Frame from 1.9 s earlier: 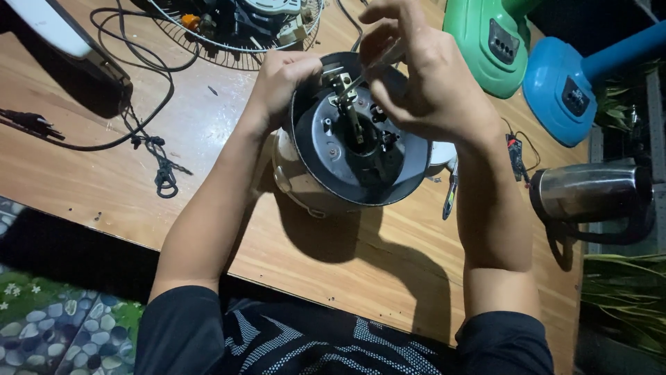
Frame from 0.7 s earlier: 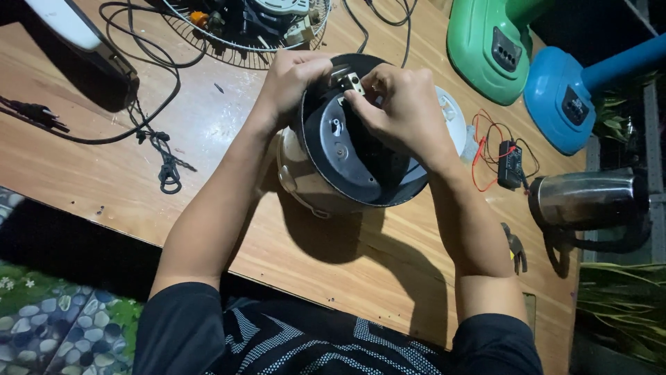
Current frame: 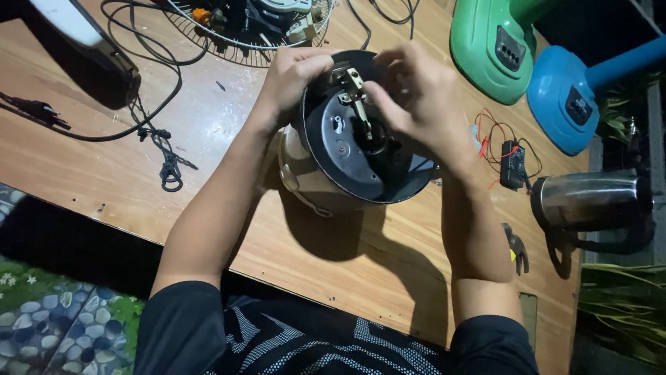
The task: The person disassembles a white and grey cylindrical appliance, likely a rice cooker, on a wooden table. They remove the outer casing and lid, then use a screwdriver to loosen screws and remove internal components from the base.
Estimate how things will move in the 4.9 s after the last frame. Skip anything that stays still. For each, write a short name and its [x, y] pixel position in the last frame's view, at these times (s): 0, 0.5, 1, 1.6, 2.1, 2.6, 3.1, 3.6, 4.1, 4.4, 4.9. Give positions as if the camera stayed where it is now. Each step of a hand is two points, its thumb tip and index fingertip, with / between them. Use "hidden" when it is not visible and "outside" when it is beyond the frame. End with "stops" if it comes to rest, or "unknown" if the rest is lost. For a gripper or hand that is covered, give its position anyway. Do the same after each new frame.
metal switch lever with white tab: [357, 98] [349, 75] stops
clear-handled tester screwdriver: [419, 165] [434, 139] [449, 112] [453, 111] [451, 107] [449, 112] stops
left hand: [325, 67]/[345, 55] [325, 65]/[341, 60] [327, 65]/[347, 57] [325, 68]/[334, 78] [326, 68]/[330, 84] [326, 67]/[328, 86] [326, 68]/[327, 86] [326, 72]/[333, 81] [327, 71]/[341, 81] [327, 70]/[332, 87] [326, 71]/[328, 89]
right hand: [367, 86]/[378, 62] [355, 99]/[349, 91] [351, 92]/[353, 77] [354, 97]/[347, 78] [354, 97]/[355, 85] [353, 97]/[349, 77] [353, 100]/[354, 89] [353, 102]/[355, 90] [356, 99]/[350, 83] [355, 103]/[351, 91] [356, 102]/[352, 91]

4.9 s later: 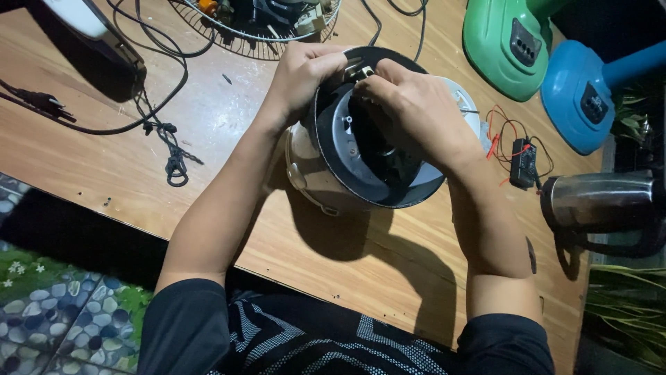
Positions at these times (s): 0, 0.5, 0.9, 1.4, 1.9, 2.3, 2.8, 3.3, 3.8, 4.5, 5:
rice cooker body: [366, 130] [366, 130] [363, 130] [363, 130] [372, 135] [377, 139] [374, 140] [381, 150] [376, 172] [358, 170] [287, 163]
metal switch lever with white tab: [363, 73] [361, 72] [365, 71] [379, 75] [488, 135] [499, 148] [456, 158] [422, 165] [404, 166] [381, 167] [381, 167]
clear-handled tester screwdriver: [467, 110] [468, 108] [464, 133] hidden hidden hidden hidden hidden hidden hidden hidden
left hand: [338, 63]/[339, 82] [337, 63]/[338, 82] [338, 62]/[357, 52] [338, 62]/[356, 49] [339, 73]/[362, 52] [327, 89]/[364, 72] [320, 85]/[347, 57] [320, 105]/[356, 68] [319, 130]/[360, 92] [295, 128]/[331, 85] [208, 174]/[220, 99]
right hand: [368, 97]/[364, 85] [370, 97]/[366, 83] [371, 90]/[373, 76] [393, 98]/[394, 82] [504, 142]/[515, 133] [510, 155]/[516, 151] [409, 168]/[418, 148] [418, 168]/[427, 158] [410, 193]/[406, 175] [382, 202]/[386, 196] [382, 191]/[382, 176]

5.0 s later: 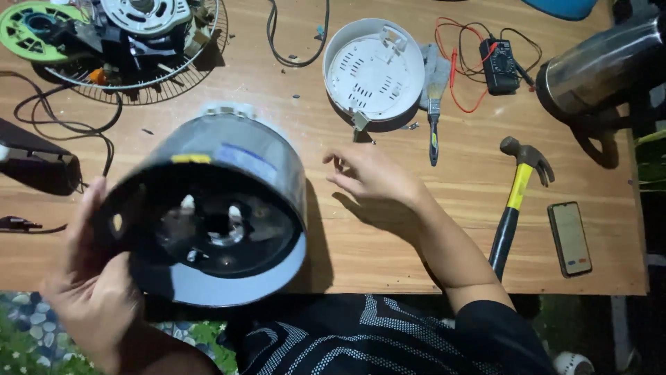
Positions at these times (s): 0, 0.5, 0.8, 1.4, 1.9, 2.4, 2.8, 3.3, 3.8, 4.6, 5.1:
rice cooker body: [203, 206] [143, 214] [140, 216] [127, 215] [118, 210] [111, 208] stops
clear-handled tester screwdriver: hidden [346, 149] [346, 144] [320, 104] [293, 63] [313, 122] [307, 114] [304, 120] [303, 121] [291, 80] [294, 77]
left hand: [127, 256]/[85, 194] [81, 269]/[13, 216] [75, 263]/[12, 213] [60, 269]/outside [48, 251]/outside [46, 254]/outside [43, 256]/outside [46, 258]/outside [47, 258]/outside stops
right hand: [335, 175]/[330, 159] [324, 117]/[337, 72] [332, 100]/[340, 82] [278, 79]/[275, 74] [274, 75]/[271, 71] [268, 81]/[260, 72] [256, 76]/[254, 76] [264, 69]/[260, 74] [270, 72]/[264, 72] [274, 88]/[272, 83] [280, 86]/[276, 81]

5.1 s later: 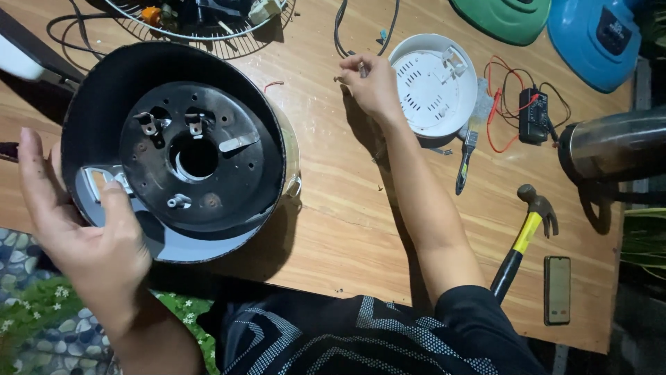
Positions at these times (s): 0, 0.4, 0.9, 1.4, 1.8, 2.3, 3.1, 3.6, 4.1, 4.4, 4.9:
rice cooker body: [178, 152] [177, 153] [173, 153] [173, 154] [171, 155] [172, 154] [175, 146] [177, 147] [176, 143] [182, 144] [186, 139]
clear-handled tester screwdriver: [362, 69] [357, 53] [349, 32] [341, 7] [343, 50] hidden hidden hidden [369, 31] [380, 45] hidden
left hand: [107, 188]/[24, 133] [106, 188]/[23, 136] [104, 188]/[20, 133] [105, 192]/[17, 134] [102, 193]/[16, 138] [103, 192]/[18, 141] [106, 185]/[26, 127] [109, 185]/[31, 125] [104, 176]/[29, 120] [113, 181]/[42, 121] [111, 182]/[55, 130]
right hand: [347, 74]/[343, 68] [322, 30]/[319, 18] [295, 14]/[293, 11] [319, 13]/[313, 4] [327, 57]/[319, 48] [344, 68]/[333, 58] [298, 31]/[296, 17] [287, 16]/[290, 17] [345, 47]/[346, 48] [363, 55]/[359, 55] [383, 90]/[378, 78]

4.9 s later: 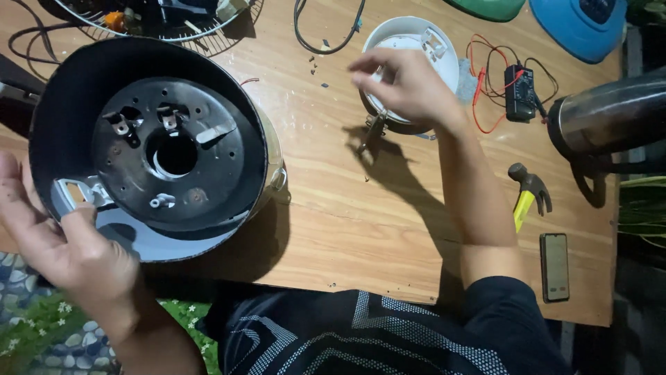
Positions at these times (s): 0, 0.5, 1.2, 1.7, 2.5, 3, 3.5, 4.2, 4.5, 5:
rice cooker body: [153, 151] [191, 127] [259, 140] [258, 139] [267, 143] [266, 142] [268, 144] [272, 144] [273, 146] [268, 149]
metal switch lever with white tab: [374, 131] [374, 131] [374, 131] [374, 131] [374, 131] [443, 67] [448, 79] [461, 84] [461, 79] [461, 79]
clear-handled tester screwdriver: hidden hidden [390, 221] [385, 202] [380, 182] stops
white round plastic base cover: [416, 57] [416, 57] [416, 57] [416, 57] [419, 71] [493, 58] [489, 69] stops
left hand: [76, 204]/[4, 157] [118, 180]/[8, 126] [183, 167]/[169, 87] [179, 160]/[163, 86] [188, 164]/[175, 89] [189, 164]/[174, 93] [194, 169]/[182, 99] [199, 171]/[192, 101] [200, 172]/[193, 103] [199, 175]/[190, 108]
right hand: [360, 81]/[353, 68] [305, 171]/[294, 146] [318, 247]/[307, 221] [356, 174]/[357, 154] [460, 100]/[458, 93] [513, 85]/[506, 83] [509, 103]/[503, 104] [510, 100]/[503, 102] [509, 102]/[507, 109] [463, 138]/[462, 133]

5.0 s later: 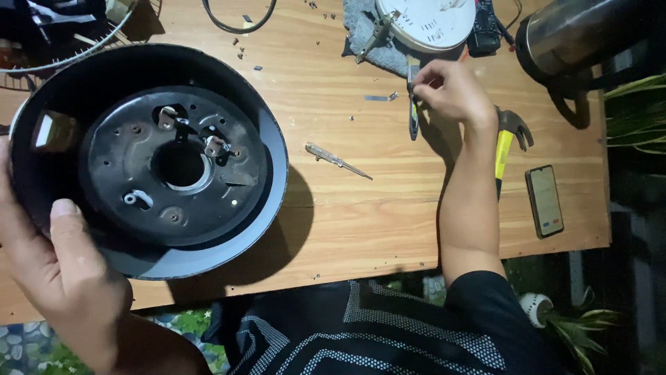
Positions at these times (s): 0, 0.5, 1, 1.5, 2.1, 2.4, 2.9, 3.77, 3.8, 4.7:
rice cooker body: [149, 161] [149, 160] [148, 157] [149, 158] [145, 160] [142, 159] [142, 158] [134, 162] [134, 162] [134, 170]
small paintbrush: [413, 98] [418, 70] [403, 83] stops
left hand: [65, 210]/[6, 140] [65, 210]/[9, 141] [65, 210]/[17, 140] [66, 211]/[7, 136] [64, 213]/[4, 138] [58, 211]/[3, 139] [57, 212]/outside [51, 213]/outside [52, 213]/outside [47, 220]/outside
right hand: [417, 90]/[416, 85] [415, 104]/[416, 93] [406, 100]/[406, 90] [391, 99]/[390, 94] [391, 100]/[391, 94] [369, 64]/[369, 59] [323, 6]/outside [311, 6]/[312, 6] [311, 7]/[313, 7] [327, 15]/[319, 1]

